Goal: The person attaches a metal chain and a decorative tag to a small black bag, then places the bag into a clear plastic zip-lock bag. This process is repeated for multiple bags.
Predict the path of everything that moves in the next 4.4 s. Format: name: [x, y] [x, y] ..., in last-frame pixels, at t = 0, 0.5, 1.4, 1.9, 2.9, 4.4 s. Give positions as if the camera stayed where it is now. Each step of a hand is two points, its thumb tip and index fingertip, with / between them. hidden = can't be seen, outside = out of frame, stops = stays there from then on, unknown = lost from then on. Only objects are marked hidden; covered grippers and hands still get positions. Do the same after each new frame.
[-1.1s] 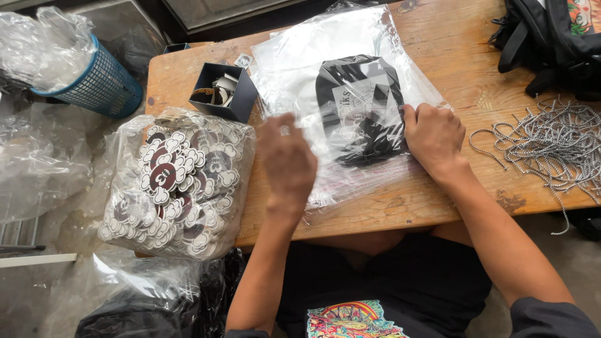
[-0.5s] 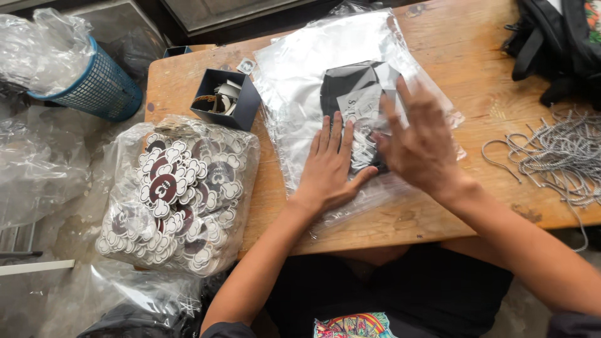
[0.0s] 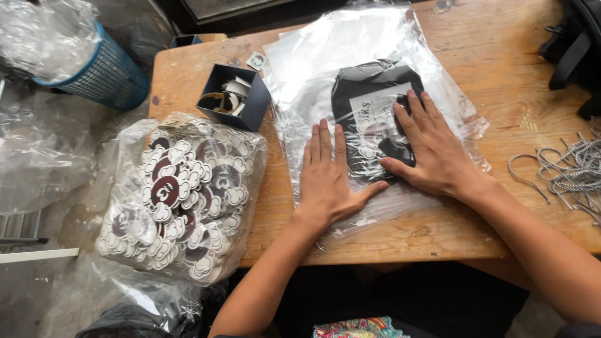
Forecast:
small black bag in clear zip-lock bag: [377, 120] [378, 120] [383, 125] [385, 124] [291, 153] outside
left hand: [391, 191]/[338, 127] [394, 190]/[337, 129] [375, 184]/[337, 133] [358, 188]/[357, 127] [188, 230]/[158, 175] [129, 336]/[112, 317]
right hand: [378, 163]/[395, 102] [376, 162]/[394, 105] [390, 182]/[379, 142] [398, 163]/[382, 145] [339, 173]/[336, 143] outside

